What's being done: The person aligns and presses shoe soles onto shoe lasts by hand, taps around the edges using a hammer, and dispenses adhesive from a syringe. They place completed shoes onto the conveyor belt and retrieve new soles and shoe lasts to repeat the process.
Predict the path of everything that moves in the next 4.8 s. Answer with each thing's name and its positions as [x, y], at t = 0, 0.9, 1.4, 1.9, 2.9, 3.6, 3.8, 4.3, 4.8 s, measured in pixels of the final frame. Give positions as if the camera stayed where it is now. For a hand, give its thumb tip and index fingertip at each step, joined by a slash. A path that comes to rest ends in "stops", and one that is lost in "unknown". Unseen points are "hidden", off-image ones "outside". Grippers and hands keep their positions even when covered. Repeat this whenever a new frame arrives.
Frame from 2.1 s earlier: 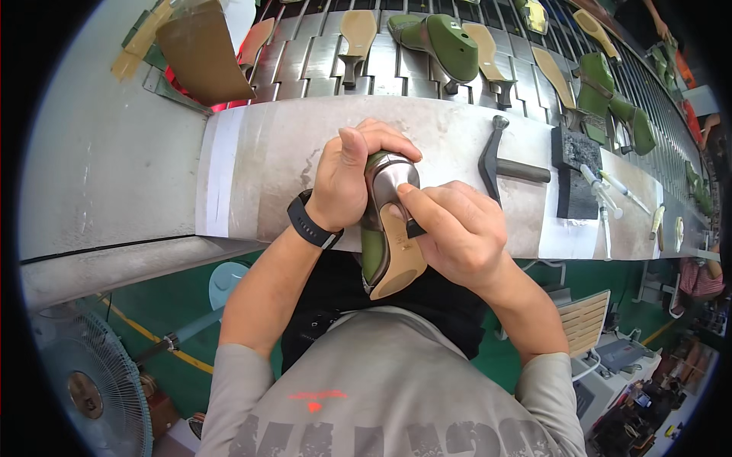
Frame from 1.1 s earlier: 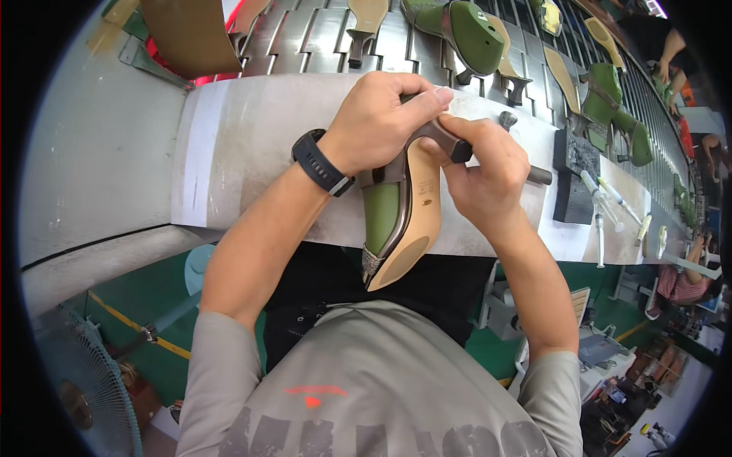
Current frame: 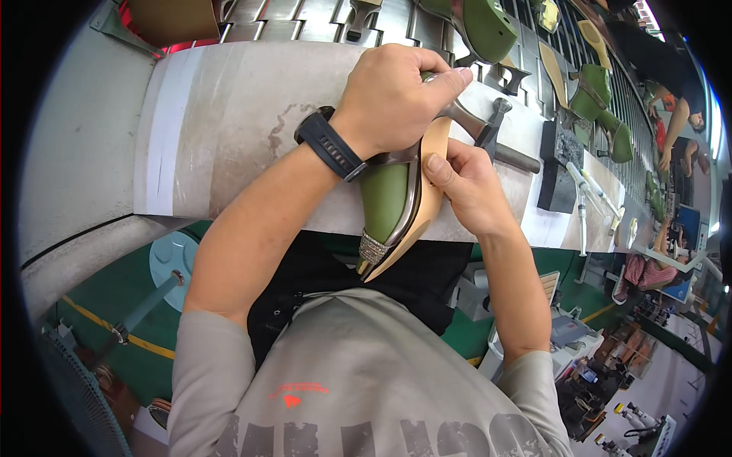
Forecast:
green shoe last with silver sandal and attached tan sole: [403, 185] [345, 180] [346, 178] [342, 181] [375, 140] [389, 135] [389, 134] [391, 129] [383, 133]
black cobbler's hammer: [499, 149] [499, 149] [499, 149] [499, 149] [489, 150] [515, 183] [552, 138] [513, 75] [487, 160]
left hand: [465, 74]/[446, 82] [342, 217]/[331, 140] [349, 209]/[344, 153] [352, 213]/[347, 174] [392, 152]/[373, 78] [413, 133]/[394, 77] [397, 157]/[401, 61] [388, 159]/[408, 63] [389, 160]/[410, 61]
right hand: [422, 152]/[407, 153] [366, 185]/[371, 120] [362, 189]/[362, 133] [369, 196]/[368, 150] [498, 163]/[498, 129] [479, 173]/[491, 138] [530, 126]/[527, 97] [467, 65]/[462, 57] [438, 160]/[441, 130]

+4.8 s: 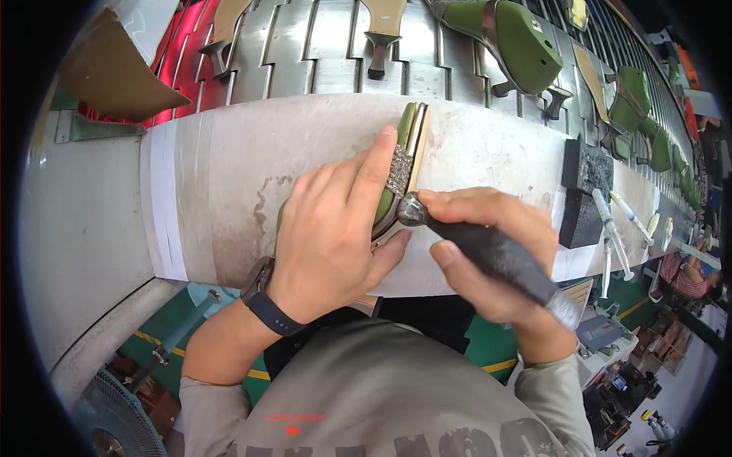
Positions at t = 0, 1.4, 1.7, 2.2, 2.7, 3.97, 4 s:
green shoe last with silver sandal and attached tan sole: [375, 208] [353, 209] [364, 203] [345, 188] [345, 302] [296, 229] [297, 229]
black cobbler's hammer: [486, 249] [455, 272] [479, 226] [490, 128] outside [415, 296] [416, 293]
left hand: [389, 226]/[393, 119] [364, 212]/[348, 144] [390, 213]/[370, 124] [365, 191]/[334, 101] [426, 315]/[425, 236] [364, 289]/[313, 274] [365, 290]/[313, 275]
right hand: [433, 243]/[433, 211] [404, 270]/[402, 232] [431, 217]/[435, 180] [463, 100]/[457, 96] [456, 453]/outside [393, 299]/[387, 272] [393, 293]/[386, 267]

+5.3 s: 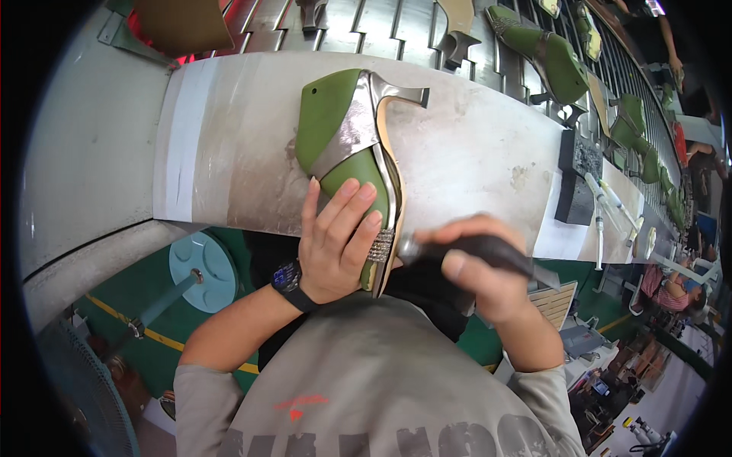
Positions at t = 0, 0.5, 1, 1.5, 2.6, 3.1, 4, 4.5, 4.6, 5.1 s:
green shoe last with silver sandal and attached tan sole: [356, 169] [352, 169] [352, 167] [353, 166] [341, 162] [342, 164] [331, 165] stops
black cobbler's hammer: [478, 254] [476, 176] [472, 156] [466, 127] [452, 272] [462, 161] [437, 117] [429, 127] [422, 133] [432, 131]
left hand: [402, 254]/[376, 207] [393, 253]/[368, 207] [376, 238]/[376, 212] [377, 236]/[377, 212] [365, 226]/[362, 202] [366, 232]/[364, 211] [375, 234]/[354, 195] [385, 240]/[354, 193] [359, 223]/[356, 197] [362, 223]/[357, 195]
right hand: [445, 259]/[434, 233] [442, 173]/[428, 163] [421, 157]/[416, 143] [408, 138]/[406, 126] [414, 269]/[417, 232] [412, 167]/[403, 155] [424, 68]/[406, 89] [408, 85]/[393, 106] [400, 89]/[387, 111] [396, 87]/[391, 118]

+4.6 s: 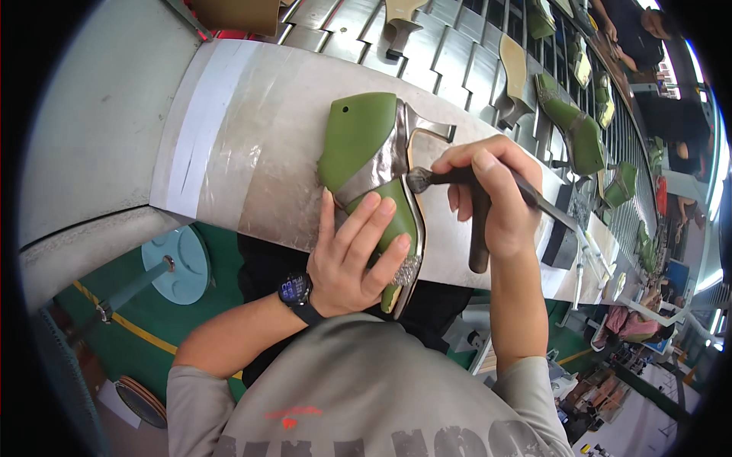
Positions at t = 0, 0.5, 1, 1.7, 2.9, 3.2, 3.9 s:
black cobbler's hammer: [476, 183] [484, 184] [484, 284] [488, 192] stops
glue syringe with green tip: [592, 256] [592, 256] [592, 256] [592, 251] [429, 267] [428, 269] [430, 262]
left hand: [395, 254]/[404, 233] [398, 256]/[407, 232] [405, 271]/[398, 233] [412, 276]/[400, 225] [405, 260]/[404, 227] unknown
right hand: [481, 145]/[458, 159] [476, 140]/[460, 166] [498, 261]/[474, 255] [579, 242]/[583, 226] [401, 353]/[416, 256] [401, 355]/[416, 259] [407, 349]/[418, 250]

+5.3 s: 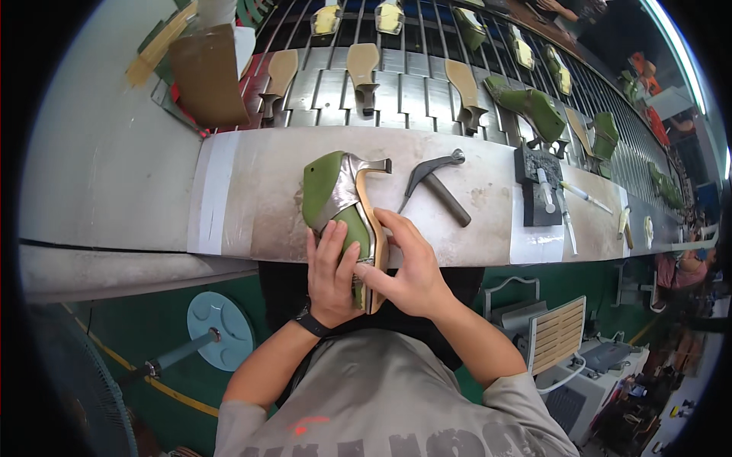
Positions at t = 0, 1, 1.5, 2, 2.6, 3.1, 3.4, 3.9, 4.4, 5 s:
green shoe last with silver sandal and attached tan sole: [347, 219] [313, 169] [275, 75] [249, 91] [312, 65] [306, 71] stops
green shoe last with silver straps and glued bottom: [604, 137] [604, 137] [604, 137] [546, 62] [586, 110] [487, 131] [277, 239] [245, 180] [234, 180] [235, 172]
tan sole with silver heel: [580, 135] [580, 135] [577, 132] [560, 69] [578, 98] [556, 156] [357, 218] [413, 174] [357, 152] [373, 167]
left hand: [384, 277]/[355, 238] [311, 177]/[314, 164] [290, 77]/[267, 61] [280, 115]/[249, 98] [325, 102]/[288, 76] [395, 220]/[416, 202] [306, 227]/[287, 195] [261, 190]/[255, 152] [238, 177]/[248, 134] [243, 177]/[258, 136]
right hand: [366, 266]/[384, 210] [399, 281]/[412, 203] [583, 146]/[586, 139] [556, 73]/[573, 77] [584, 108]/[597, 98] [544, 153]/[504, 151] [348, 205]/[326, 228] [403, 146]/[391, 158] [376, 154]/[355, 168] [377, 201]/[382, 203]

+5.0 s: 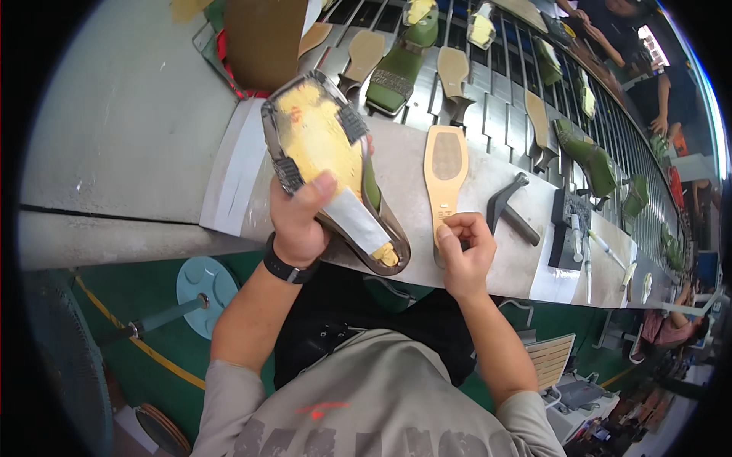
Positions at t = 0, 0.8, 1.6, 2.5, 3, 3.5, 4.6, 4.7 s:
green shoe last with silver straps and glued bottom: [332, 174] [428, 208] [413, 260] [426, 274] [433, 236] [416, 241] [388, 212] [393, 208]
tan sole with silver heel: [445, 189] [491, 297] [448, 295] [466, 299] [491, 248] [466, 260] [374, 266] [378, 265]
left hand: [324, 175]/[338, 125] [398, 175]/[421, 110] [455, 319]/[475, 193] [473, 260]/[495, 194] [481, 170]/[503, 132] [440, 229]/[476, 159] [300, 248]/[302, 223] [308, 250]/[309, 225]
right hand: [442, 224]/[445, 227] [476, 306]/[457, 299] [436, 309]/[413, 312] [461, 305]/[434, 296] [503, 234]/[459, 230] [486, 263]/[451, 264] [369, 266]/[386, 264] [373, 265]/[388, 260]

